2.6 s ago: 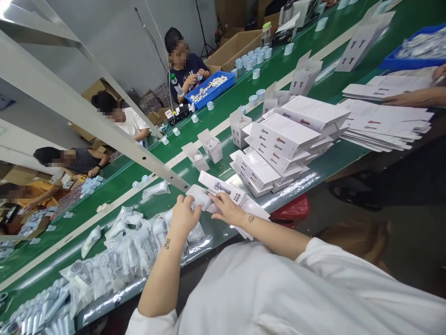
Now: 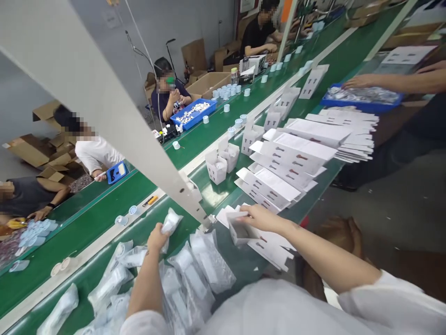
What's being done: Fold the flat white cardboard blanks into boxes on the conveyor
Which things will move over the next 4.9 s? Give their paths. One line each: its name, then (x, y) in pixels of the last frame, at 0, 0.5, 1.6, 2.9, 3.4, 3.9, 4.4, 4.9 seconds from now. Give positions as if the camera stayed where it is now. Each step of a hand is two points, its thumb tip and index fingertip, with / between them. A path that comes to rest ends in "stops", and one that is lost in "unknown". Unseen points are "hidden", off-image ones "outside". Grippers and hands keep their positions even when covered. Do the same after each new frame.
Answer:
white cardboard box: (238, 226) (244, 220) (234, 241) (172, 198) stops
white cardboard box: (256, 194) (256, 194) (256, 194) (257, 193) (244, 197) (227, 230) (231, 236) (232, 238)
bagged light blue handheld fan: (169, 226) (259, 237) (221, 242) hidden hidden hidden hidden hidden
bagged light blue handheld fan: (136, 256) (136, 256) (136, 256) hidden hidden (154, 251) (242, 247) (236, 228)
left hand: (166, 229)/(164, 226) (236, 261)/(234, 254) (227, 256)/(233, 253) unknown
right hand: (237, 214)/(244, 218) (243, 222)/(248, 223) unknown

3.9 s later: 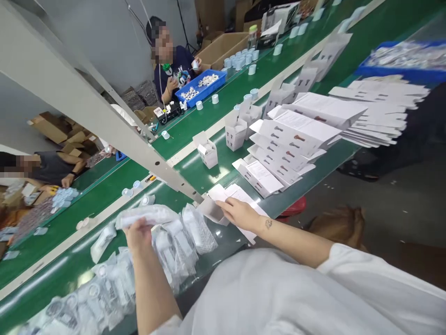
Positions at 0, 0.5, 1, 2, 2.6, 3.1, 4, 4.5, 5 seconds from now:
white cardboard box: (216, 207) (219, 212) (217, 214) (221, 204) (221, 208) (220, 208) (171, 175) (171, 184) (179, 180)
white cardboard box: (258, 177) (258, 177) (258, 177) (258, 177) (258, 177) (258, 177) (250, 175) (251, 182) (219, 201)
bagged light blue handheld fan: (146, 217) (221, 221) (220, 206) (215, 200) (215, 207) (220, 212) hidden hidden hidden
bagged light blue handheld fan: hidden (152, 210) (152, 210) (152, 210) (152, 210) (152, 210) hidden hidden (162, 194)
left hand: (147, 215)/(142, 207) (225, 223)/(209, 214) (222, 214)/(208, 201) (220, 216)/(210, 209) (220, 208)/(209, 208) (229, 225)/(218, 204) (174, 184)/(176, 184) (172, 192)/(172, 184) (168, 193)/(165, 192)
right hand: (226, 209)/(215, 203) (228, 217)/(216, 202) (221, 223)/(213, 204) (221, 214)/(215, 203) (221, 224)/(211, 209) (225, 218)/(222, 208) (248, 175)/(258, 167) (242, 178)/(246, 169) (220, 210)/(222, 198)

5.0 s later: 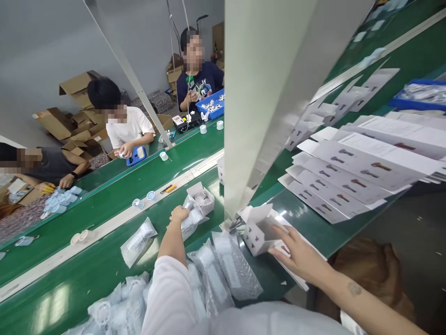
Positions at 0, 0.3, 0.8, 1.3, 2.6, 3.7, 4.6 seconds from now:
white cardboard box: (261, 230) (252, 231) (274, 252) (291, 268) (173, 199) hidden hidden
white cardboard box: hidden hidden hidden hidden (301, 193) (276, 235) (287, 261)
bagged light blue handheld fan: (183, 210) (171, 208) (261, 257) (261, 241) hidden hidden hidden
bagged light blue handheld fan: (191, 222) (191, 222) (191, 222) (191, 222) (191, 222) (259, 264) (267, 253)
left hand: (189, 210)/(185, 208) (171, 209)/(169, 209) (273, 299)/(282, 287) (280, 268)/(278, 256) (183, 202)/(178, 198) (242, 292)/(231, 270) (287, 283)/(271, 255)
right hand: (271, 245)/(268, 227) (270, 244)/(258, 234) (270, 248)/(258, 238) (281, 256)/(278, 257) (299, 207)/(305, 185) (274, 247)/(260, 240) (281, 270)/(267, 250)

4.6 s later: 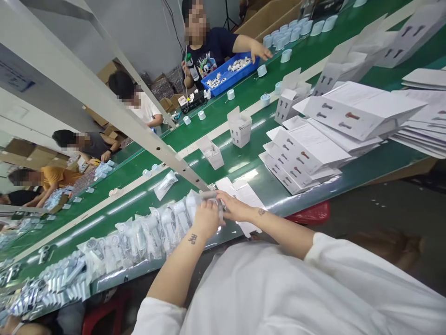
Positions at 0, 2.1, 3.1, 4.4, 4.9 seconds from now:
white cardboard box: (215, 205) (174, 175) stops
white cardboard box: hidden (193, 184) (218, 206) (139, 193) (137, 196)
white cardboard box blank: (244, 198) (244, 198) (244, 198) (239, 206) (235, 204)
bagged light blue handheld fan: (165, 184) (147, 202) hidden hidden hidden
left hand: (219, 221)/(215, 205) (149, 205)/(147, 202) (212, 214)/(217, 208) (143, 198)/(145, 198) (137, 204)/(137, 202)
right hand: (220, 215)/(215, 202) (208, 205)/(213, 186) (219, 218)/(212, 207) (238, 204)/(253, 197) (244, 199)/(247, 198)

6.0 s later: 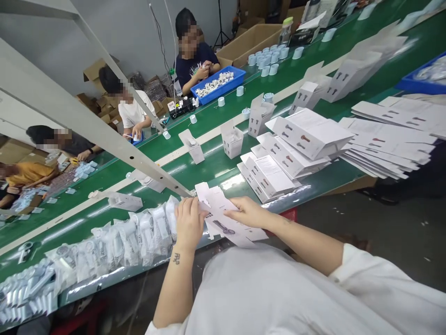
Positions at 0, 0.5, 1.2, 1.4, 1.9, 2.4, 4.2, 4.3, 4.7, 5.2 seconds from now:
white cardboard box blank: (224, 218) (203, 220) (210, 239) (208, 239) (196, 229) (198, 234) (228, 192) (230, 184) (244, 183) (244, 183)
white cardboard box blank: hidden (207, 201) (207, 201) (207, 201) (207, 201) (207, 201) (207, 201) (207, 201) (218, 197) (212, 205)
left hand: (204, 211)/(199, 199) (207, 223)/(196, 213) (195, 256)/(197, 247) (181, 240)/(180, 210) (186, 230)/(181, 218) (187, 221)/(178, 211) (222, 194)/(216, 190) (235, 187)/(223, 183) (232, 202)/(227, 195) (216, 240)/(214, 233)
right hand: (224, 211)/(228, 215) (212, 223)/(209, 224) (222, 261)/(196, 217) (227, 257)/(201, 226) (202, 254)/(185, 237) (203, 245)/(184, 232) (230, 220)/(233, 203) (247, 206)/(251, 202) (256, 205)/(257, 209) (225, 217)/(227, 216)

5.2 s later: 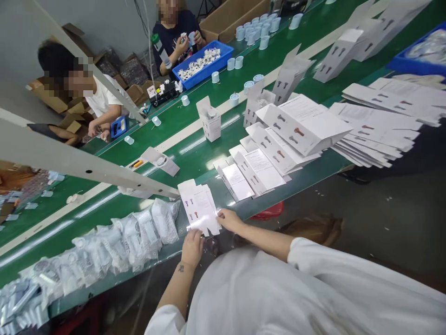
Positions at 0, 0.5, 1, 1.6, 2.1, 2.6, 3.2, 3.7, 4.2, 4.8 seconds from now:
white cardboard box blank: (200, 207) (192, 217) outside (152, 306) outside outside (155, 291) (163, 305) (172, 300) (201, 314)
left hand: (206, 241)/(204, 233) (199, 241)/(195, 226) (153, 241)/(143, 228) (184, 267)/(179, 250) outside (167, 307)/(159, 266) (164, 247)/(172, 234) (173, 241)/(167, 220) (181, 244)/(187, 232) (213, 261)/(200, 227)
right hand: (214, 216)/(217, 215) (199, 212)/(203, 213) (186, 241)/(190, 228) (197, 256)/(197, 250) outside/(162, 269) (205, 298)/(156, 277) (189, 263)/(176, 243) (187, 276)/(170, 247) (200, 266)/(184, 243) (229, 283)/(201, 244)

